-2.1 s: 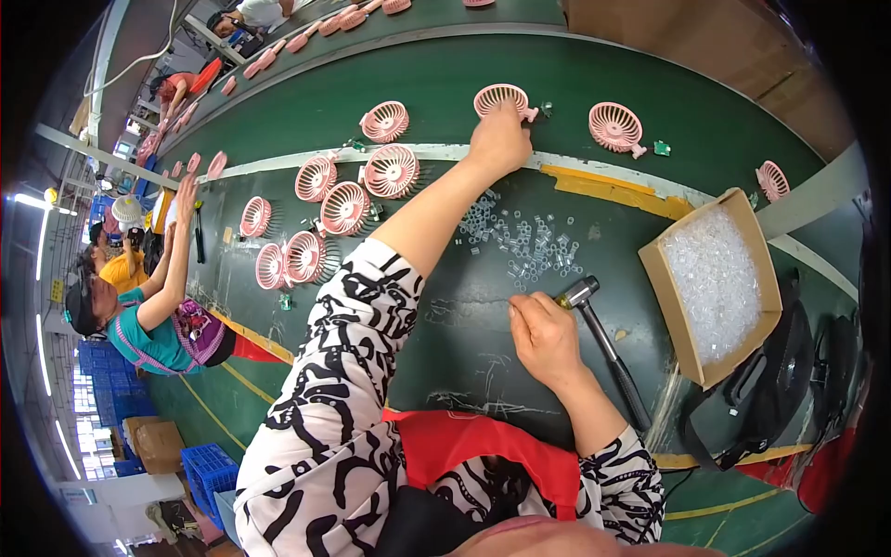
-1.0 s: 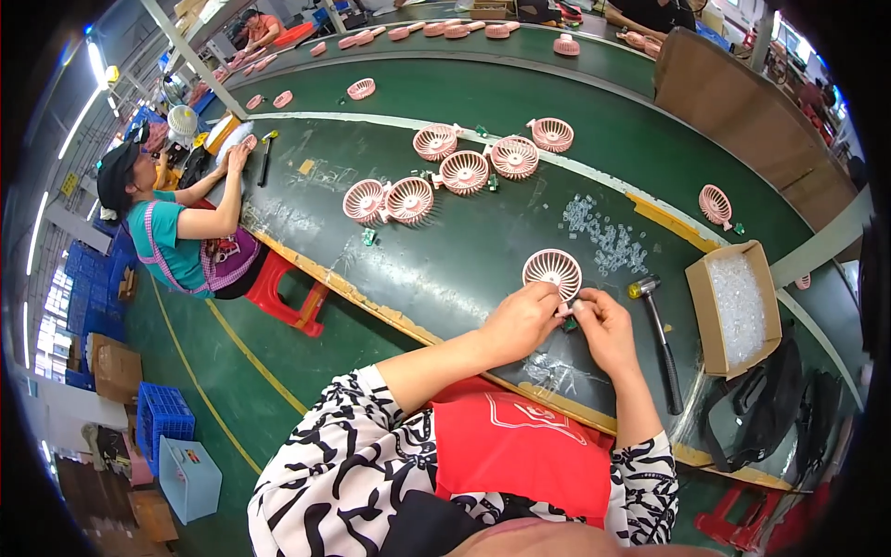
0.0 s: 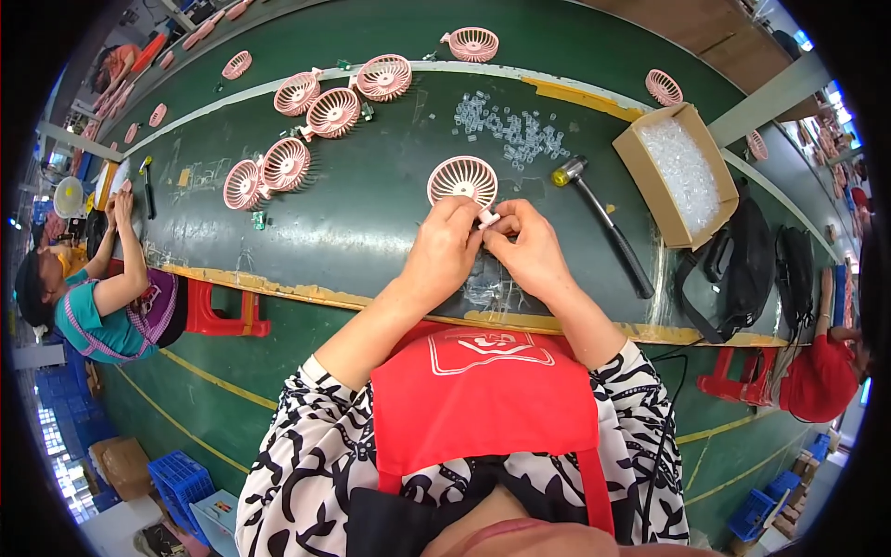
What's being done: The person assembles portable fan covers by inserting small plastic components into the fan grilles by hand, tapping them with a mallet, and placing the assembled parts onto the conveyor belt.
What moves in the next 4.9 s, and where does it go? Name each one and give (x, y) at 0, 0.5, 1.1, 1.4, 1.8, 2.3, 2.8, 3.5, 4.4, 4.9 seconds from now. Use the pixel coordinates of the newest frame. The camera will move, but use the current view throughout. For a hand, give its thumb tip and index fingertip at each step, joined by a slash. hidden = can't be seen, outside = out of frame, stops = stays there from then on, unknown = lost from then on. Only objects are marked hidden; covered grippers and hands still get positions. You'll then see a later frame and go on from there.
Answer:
pink fan grille: (462, 185) (453, 176) (463, 186) (455, 256) (445, 262) (476, 247) (482, 225) (481, 227) (591, 251) (576, 266)
mallet with yellow tip and black handle: (606, 223) (606, 223) (606, 223) (606, 223) (606, 223) (606, 222) (590, 209) (557, 230) (604, 200) (604, 200)
left hand: (478, 230)/(478, 207) (472, 220)/(468, 184) (470, 208)/(475, 191) (467, 209)/(474, 210) (458, 212)/(462, 223) (513, 200)/(501, 216) (502, 253)/(471, 177) (500, 251)/(468, 176) (524, 234)/(522, 200) (561, 201)/(562, 189)
right hand: (490, 230)/(495, 214) (488, 232)/(486, 234) (490, 223)/(487, 219) (500, 228)/(502, 226) (499, 236)/(508, 238) (568, 212)/(576, 203) (582, 218)/(592, 204) (548, 239)/(546, 211) (620, 205)/(607, 205) (592, 224)/(583, 224)

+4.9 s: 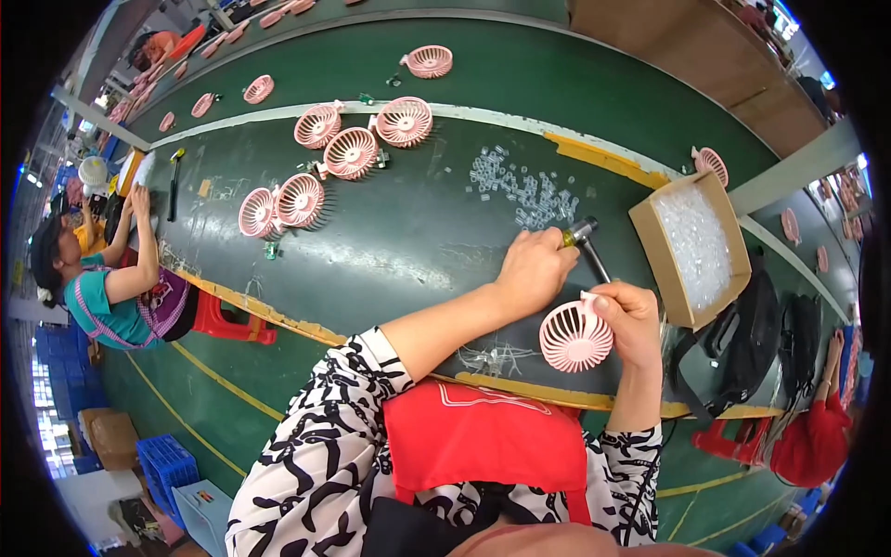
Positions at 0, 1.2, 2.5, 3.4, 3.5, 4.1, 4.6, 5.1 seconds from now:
pink fan grille: (575, 336) (509, 331) (478, 305) (492, 81) stops
pink fan grille: (404, 121) (404, 121) (404, 121) (402, 126) (403, 125) (423, 164) stops
pink fan grille: (259, 89) (259, 89) (259, 89) (259, 89) (259, 89) (259, 89) (411, 64) (472, 112)
left hand: (569, 267)/(572, 254) (490, 276)/(498, 267) (493, 253)/(496, 265) (389, 152)/(389, 144) (393, 153)/(391, 147) (425, 136)/(410, 133) (429, 97)/(413, 90) (473, 197)/(450, 163)
right hand: (595, 299)/(586, 298) (521, 279)/(511, 292) (512, 267)/(509, 265) (523, 253)/(521, 245) (524, 253)/(522, 246) (523, 252)/(521, 245) (523, 256)/(522, 251) (533, 239)/(526, 237)

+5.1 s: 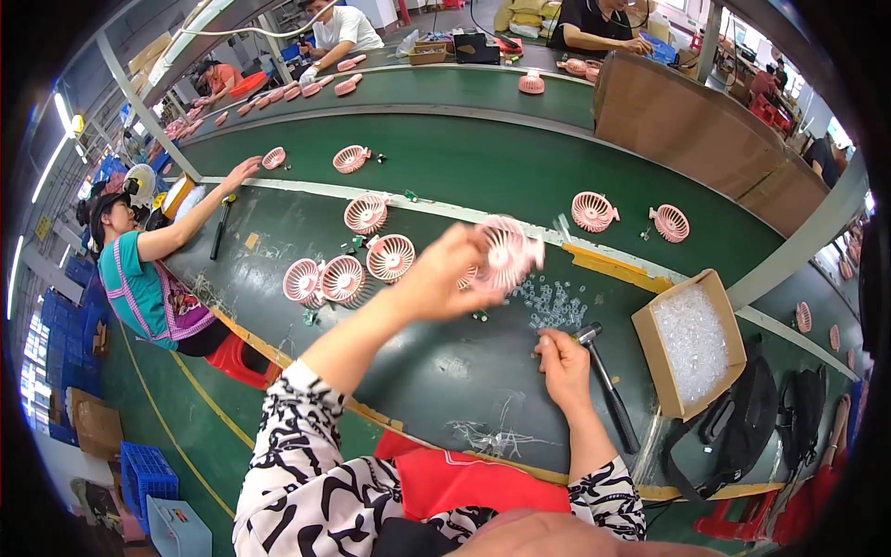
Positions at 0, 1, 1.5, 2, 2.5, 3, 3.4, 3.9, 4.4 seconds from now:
pink fan grille: (498, 253) (464, 378) (477, 370) (484, 365) (500, 403) (490, 428) (501, 421) (523, 387) (518, 381)
mallet with yellow tip and black handle: (608, 386) (608, 386) (608, 386) (608, 386) (608, 386) (608, 386) (608, 386) (608, 379) (574, 399)
left hand: (495, 301)/(478, 269) (485, 383)/(492, 376) (497, 386)/(499, 372) (500, 385)/(502, 355) (508, 389)/(510, 377) (508, 402)/(507, 407) (515, 385)/(515, 397) (538, 359)/(526, 348) (523, 405)/(506, 335)
right hand: (544, 339)/(538, 336) (544, 376)/(546, 364) (507, 401)/(512, 398) (510, 396)/(511, 394) (524, 396)/(525, 391) (527, 405)/(531, 405) (526, 406)/(530, 407) (599, 377)/(607, 371) (569, 397)/(576, 377)

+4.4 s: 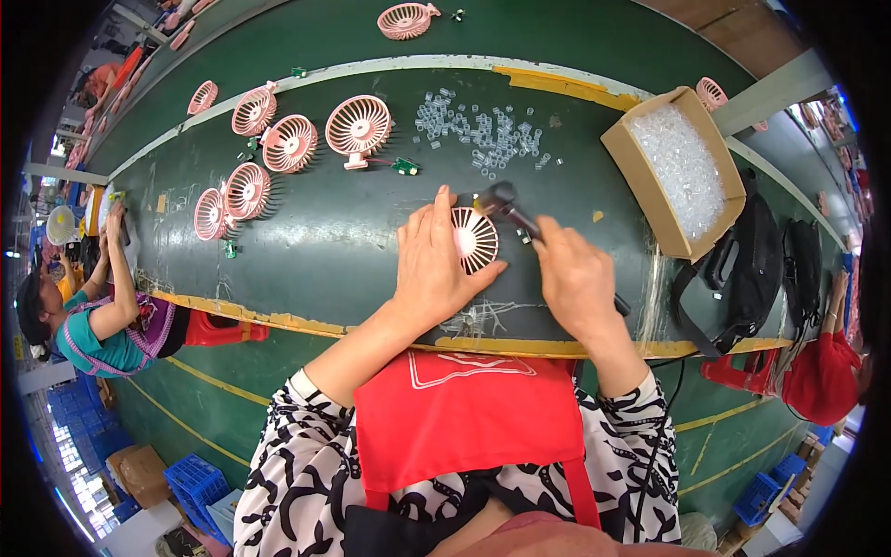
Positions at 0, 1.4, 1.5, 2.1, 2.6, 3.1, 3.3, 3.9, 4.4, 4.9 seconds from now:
pink fan grille: (466, 240) (471, 266) (473, 272) (515, 250) (516, 243) (491, 233) (435, 85) (623, 36) stops
pink fan grille: (405, 21) (405, 21) (405, 21) (405, 21) (405, 21) (405, 21) (405, 21) (405, 21) (405, 21) (670, 60)
mallet with yellow tip and black handle: (550, 248) (602, 253) stops
left hand: (491, 266)/(443, 187) (410, 143)/(405, 140) (412, 143)/(410, 141) (481, 183)/(490, 173) (487, 193)/(495, 183) (500, 180)/(504, 186) (463, 85)/(453, 80) (691, 163)/(739, 179) (616, 128)/(639, 119) (620, 72)/(624, 54)
right hand: (542, 247)/(545, 220) (483, 227)/(476, 230) (483, 229)/(476, 233) (520, 193)/(509, 200) (516, 196)/(507, 200) (528, 187)/(518, 182) (518, 190)/(512, 179) (488, 220)/(491, 211) (473, 228)/(472, 215) (458, 229)/(463, 228)

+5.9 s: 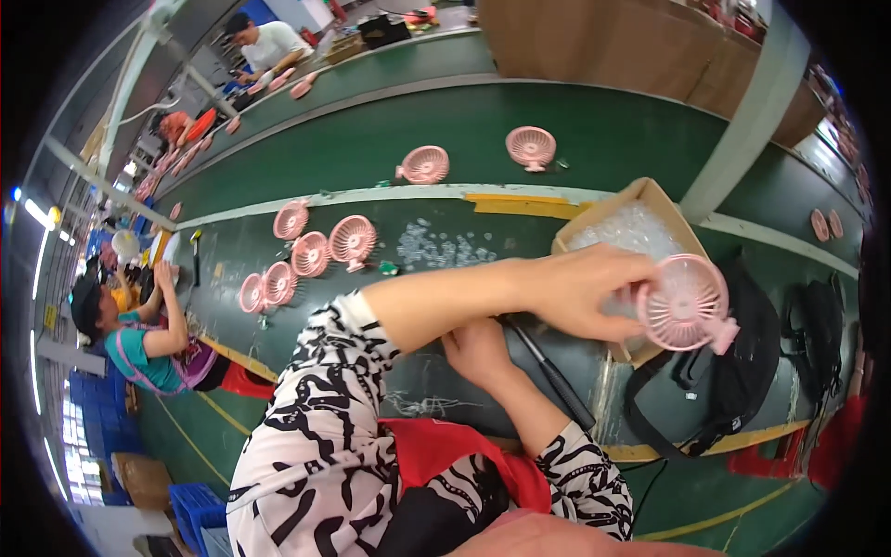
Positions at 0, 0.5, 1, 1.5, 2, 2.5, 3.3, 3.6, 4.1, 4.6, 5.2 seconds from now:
pink fan grille: (682, 302) (383, 361) (328, 362) (338, 354) (338, 346) (334, 343) (400, 324) (390, 328) (364, 315) (355, 326) (326, 376)
left hand: (637, 320)/(651, 297) (406, 345)/(402, 335) (401, 366)/(398, 343) (422, 363)/(420, 353) (422, 357)/(418, 337) (426, 362)/(418, 332) (410, 354)/(409, 335) (407, 356)/(403, 339) (430, 346)/(423, 327) (426, 345)/(417, 313) (429, 351)/(427, 334)
right hand: (445, 331)/(446, 323) (503, 302)/(502, 287) (682, 277)/(674, 268) (452, 360)/(456, 346) (450, 358)/(454, 355) (408, 332)/(404, 290) (725, 340)/(746, 327) (722, 318)/(737, 307) (460, 354)/(468, 336) (432, 352)/(434, 353) (442, 355)/(440, 350)

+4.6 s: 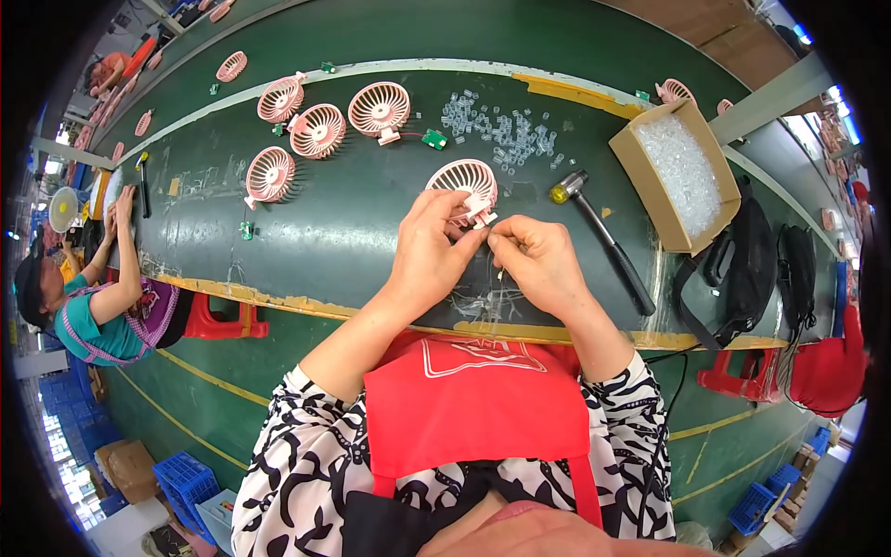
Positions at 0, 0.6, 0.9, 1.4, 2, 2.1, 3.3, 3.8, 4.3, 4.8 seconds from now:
pink fan grille: (462, 191) (496, 238) (484, 265) (482, 287) (483, 229) (480, 225) (492, 247) (519, 254) (520, 258) (516, 277)
left hand: (481, 232)/(472, 194) (494, 237)/(496, 216) (497, 230)/(501, 227) (504, 236)/(506, 248) (507, 235)/(482, 180) (503, 247)/(476, 182) (508, 282)/(471, 191) (512, 215)/(513, 199) (504, 187)/(501, 183) (493, 220)/(499, 214)
right hand: (493, 239)/(490, 242) (515, 240)/(511, 235) (520, 239)/(519, 233) (532, 255)/(533, 254) (595, 237)/(603, 232) (591, 237)/(600, 230) (551, 227)/(549, 216) (547, 227)/(538, 230) (549, 228)/(540, 229) (532, 232)/(521, 239)

